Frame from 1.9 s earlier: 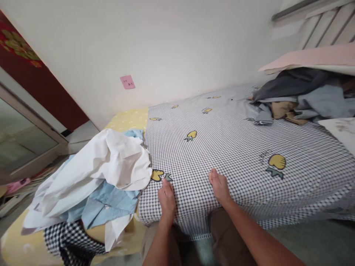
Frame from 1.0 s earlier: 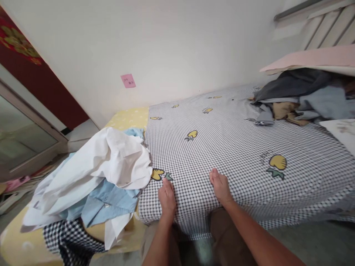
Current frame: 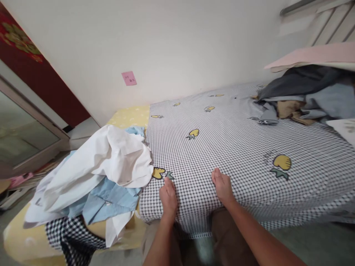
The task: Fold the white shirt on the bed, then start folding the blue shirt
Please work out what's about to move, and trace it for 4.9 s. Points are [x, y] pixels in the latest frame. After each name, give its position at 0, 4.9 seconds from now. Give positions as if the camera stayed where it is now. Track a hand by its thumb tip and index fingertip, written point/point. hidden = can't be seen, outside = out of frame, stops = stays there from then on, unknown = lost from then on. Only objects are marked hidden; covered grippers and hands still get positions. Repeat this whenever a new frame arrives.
white shirt: [101, 160] [224, 196]
right hand: [216, 169]/[217, 184] [315, 200]/[294, 194]

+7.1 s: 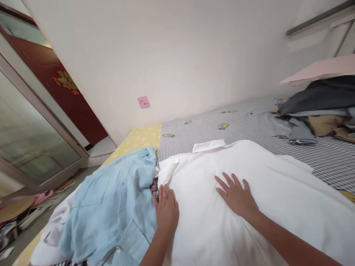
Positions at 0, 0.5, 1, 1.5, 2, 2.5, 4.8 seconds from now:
white shirt: [227, 199] [226, 197] [224, 196] [227, 198] [238, 215] [265, 264] [244, 209]
left hand: [171, 196]/[173, 189] [157, 164]/[154, 164] unknown
right hand: [220, 189]/[217, 178] [220, 186]/[216, 175] [220, 185]/[216, 174] [221, 185]/[217, 174] [220, 182]/[218, 173] outside/[243, 263] [197, 207]/[190, 196]

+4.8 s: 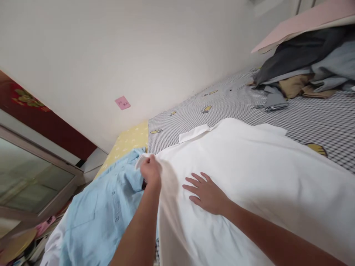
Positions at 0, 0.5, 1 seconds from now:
white shirt: [233, 185] [252, 197] [278, 253]
right hand: [190, 196]/[182, 188] [191, 193]/[186, 185] [211, 241]/[195, 220]

